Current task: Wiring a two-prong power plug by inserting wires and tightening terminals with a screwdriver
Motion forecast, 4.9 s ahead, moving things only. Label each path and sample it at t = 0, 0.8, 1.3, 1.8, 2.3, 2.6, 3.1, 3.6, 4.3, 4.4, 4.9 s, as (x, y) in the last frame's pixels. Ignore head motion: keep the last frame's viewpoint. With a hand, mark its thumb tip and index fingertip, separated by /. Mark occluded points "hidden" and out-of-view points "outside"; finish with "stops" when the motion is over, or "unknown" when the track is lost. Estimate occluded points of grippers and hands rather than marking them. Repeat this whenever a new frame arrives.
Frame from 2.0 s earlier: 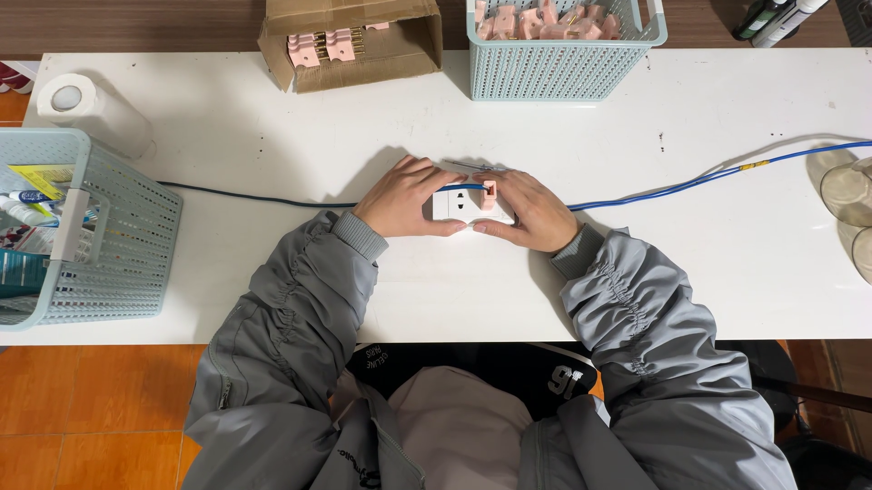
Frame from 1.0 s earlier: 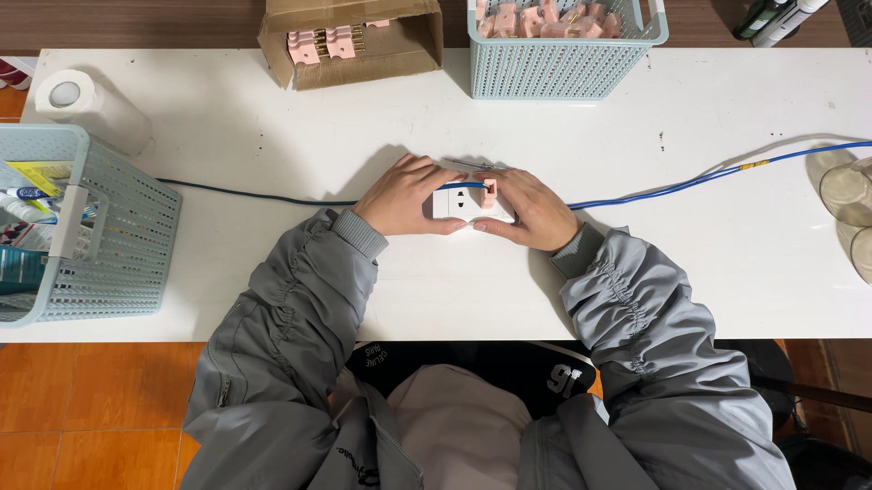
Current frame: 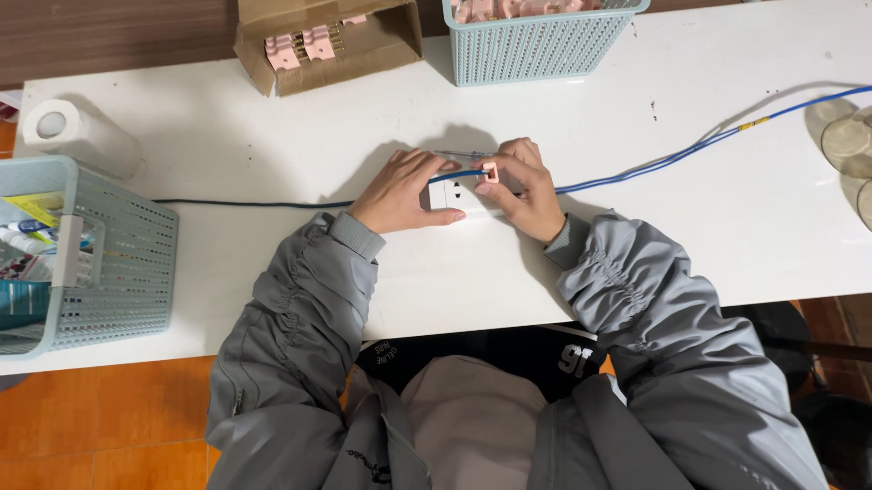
pink two-prong plug: (490, 173) (405, 121) (410, 125) (416, 132) (462, 163) (444, 179) (451, 183) (451, 181) (451, 187) stops
white socket box: (466, 195) (494, 132) (515, 102) stops
clear-handled screwdriver: (470, 154) (470, 154) (470, 154) (473, 119) (488, 148) (443, 165) (477, 118) (466, 122) (432, 146) (430, 150) (427, 140)
dark blue power cord: (313, 206) (268, 166) (272, 161) (278, 170) (289, 183) (286, 180) (294, 194) stops
left hand: (463, 220)/(456, 169) (359, 124)/(367, 130) (368, 127)/(371, 131) (377, 132)/(381, 133) (423, 165)/(411, 166) (429, 183)/(423, 162) (447, 197)/(441, 177) (451, 192)/(446, 177) (454, 196)/(448, 181) stops
right hand: (474, 187)/(475, 166) (498, 166)/(505, 89) (512, 125)/(524, 66) (492, 144)/(491, 137) (453, 163)/(464, 163) (448, 184)/(449, 171) (483, 143)/(486, 120) (495, 146)/(495, 121) (480, 161)/(464, 152) (465, 173)/(459, 156) (464, 160)/(449, 141)

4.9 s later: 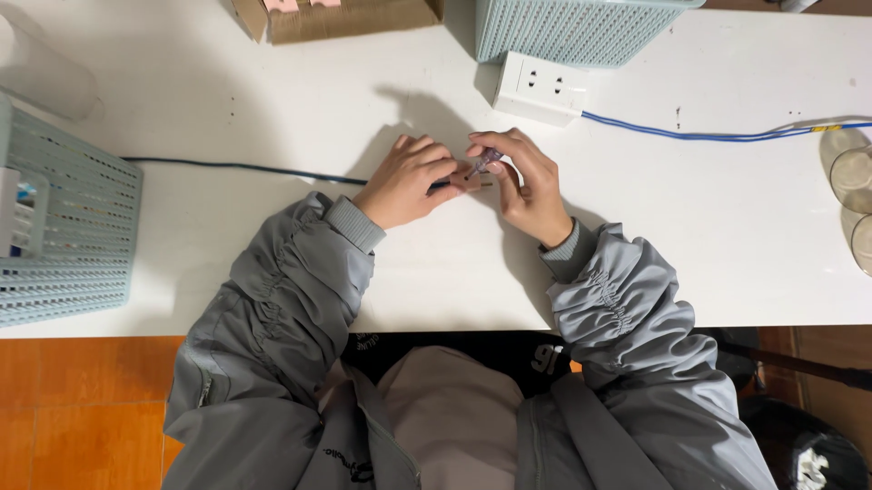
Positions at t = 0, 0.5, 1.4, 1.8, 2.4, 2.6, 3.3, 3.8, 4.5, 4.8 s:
pink two-prong plug: (466, 178) (463, 182) (467, 183) (465, 183) (463, 182) (469, 181) (459, 164) (424, 122) (469, 185) (462, 188)
clear-handled screwdriver: (485, 161) (482, 168) (491, 159) (488, 166) (491, 164) (495, 157) (529, 161) (509, 178) (513, 183) (517, 176)
dark blue power cord: (286, 171) (287, 174) (293, 175) (291, 176) (291, 175) (291, 175) (276, 154) (258, 151) (285, 167) (284, 169)
left hand: (461, 193)/(452, 177) (468, 195)/(455, 179) (466, 197)/(457, 179) (466, 197)/(461, 174) (466, 196)/(461, 175) (465, 198)/(456, 181) (450, 152)/(460, 135) (406, 105)/(418, 90) (463, 179)/(469, 162) (463, 204)/(467, 153)
right hand: (486, 159)/(473, 136) (475, 173)/(469, 146) (488, 167)/(482, 135) (478, 174)/(482, 136) (482, 173)/(484, 135) (495, 164)/(488, 130) (505, 153)/(509, 124) (467, 177)/(461, 174) (470, 201)/(474, 175) (481, 193)/(480, 165)

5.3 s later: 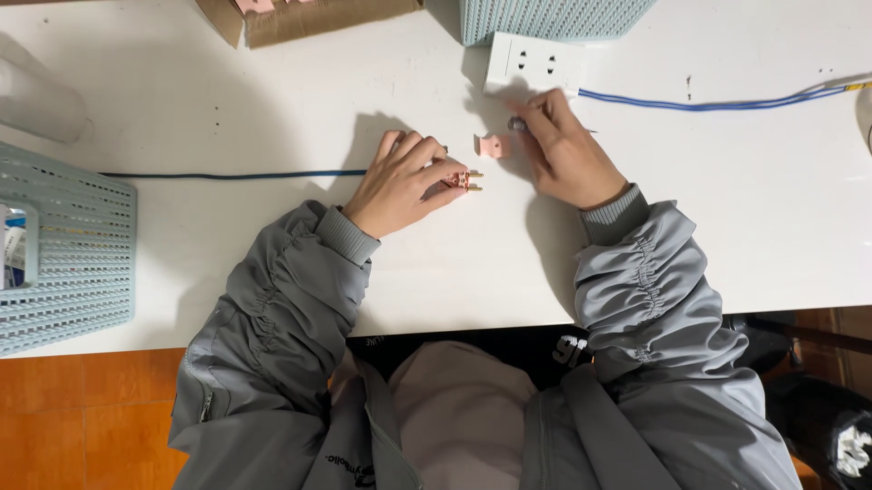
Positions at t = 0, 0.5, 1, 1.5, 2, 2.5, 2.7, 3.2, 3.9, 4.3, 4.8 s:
clear-handled screwdriver: (523, 125) (499, 138) (490, 144) (475, 162) (479, 158) (490, 148) (536, 112) (521, 140) (519, 129) (494, 144) (493, 146)
small pink cord clamp: hidden hidden hidden hidden hidden hidden (442, 163) (414, 137) stops
left hand: (464, 186)/(460, 171) (464, 186)/(457, 174) (465, 187)/(453, 176) (467, 188)/(453, 175) (465, 187)/(448, 177) (468, 188)/(454, 172) (446, 172)/(445, 147) (424, 158)/(421, 125) (447, 187)/(454, 169) (448, 186)/(457, 172) (451, 188)/(448, 173)
right hand: (528, 136)/(512, 99) (489, 151)/(497, 116) (487, 151)/(490, 110) (462, 170)/(462, 135) (475, 164)/(469, 125) (494, 152)/(498, 111) (535, 119)/(532, 75) (487, 151)/(494, 131) (521, 129)/(529, 107) (481, 153)/(500, 130) (480, 154)/(495, 132)

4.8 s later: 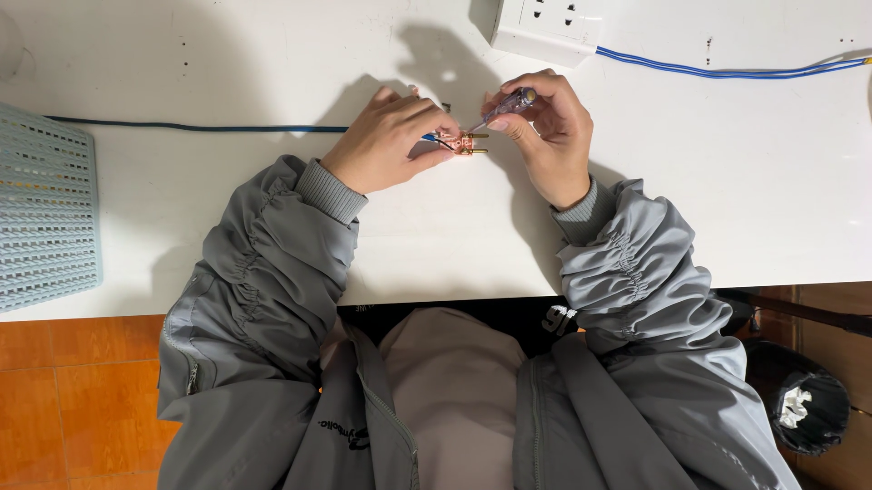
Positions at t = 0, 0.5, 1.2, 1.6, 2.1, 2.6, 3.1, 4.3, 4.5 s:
clear-handled screwdriver: (505, 108) (481, 119) (480, 124) (497, 110) (483, 117) (534, 98) (500, 143) stops
dark blue power cord: (248, 128) (239, 126) (224, 124) (223, 110) (221, 120) (254, 130) (252, 131) (259, 136) (257, 137)
left hand: (452, 152)/(451, 135) (451, 154)/(444, 146) (450, 152)/(442, 153) (451, 145)/(449, 146) (451, 149)/(447, 151) (456, 151)/(449, 148) stops
right hand: (491, 116)/(508, 92) (468, 129)/(472, 92) (482, 129)/(478, 104) (495, 125)/(484, 109) (476, 125)/(478, 101) (509, 99)/(510, 69) (466, 153)/(475, 142) (468, 150)/(475, 145) (467, 162)/(471, 144)

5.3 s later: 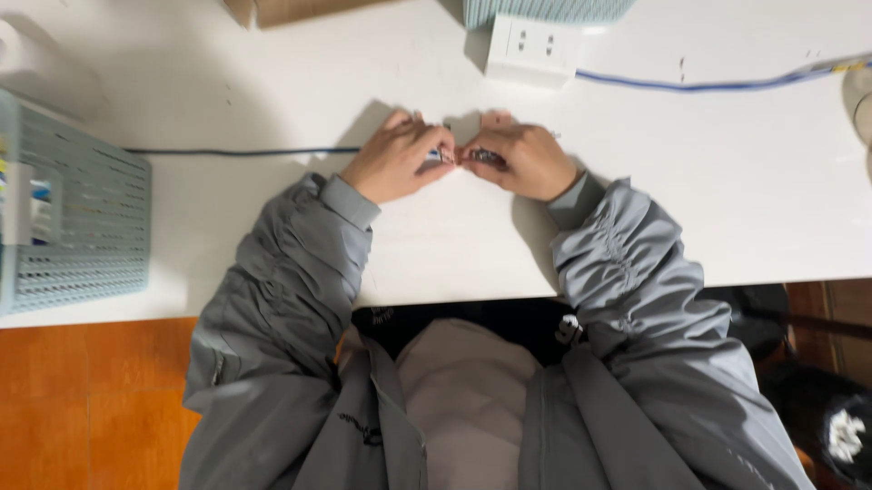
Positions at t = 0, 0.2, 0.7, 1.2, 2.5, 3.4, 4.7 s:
clear-handled screwdriver: (490, 157) (499, 141) (494, 144) (498, 141) (497, 149) (536, 79) (497, 110)
left hand: (452, 169)/(449, 149) (452, 167)/(446, 144) (454, 165)/(446, 141) (455, 164)/(445, 142) (439, 141)/(445, 135) (455, 150)/(455, 125) (473, 166)/(459, 153)
right hand: (463, 164)/(465, 157) (470, 144)/(469, 133) (466, 151)/(461, 136) (463, 150)/(469, 130) (469, 167)/(474, 144) (520, 83)/(524, 56) (485, 121)/(500, 82)

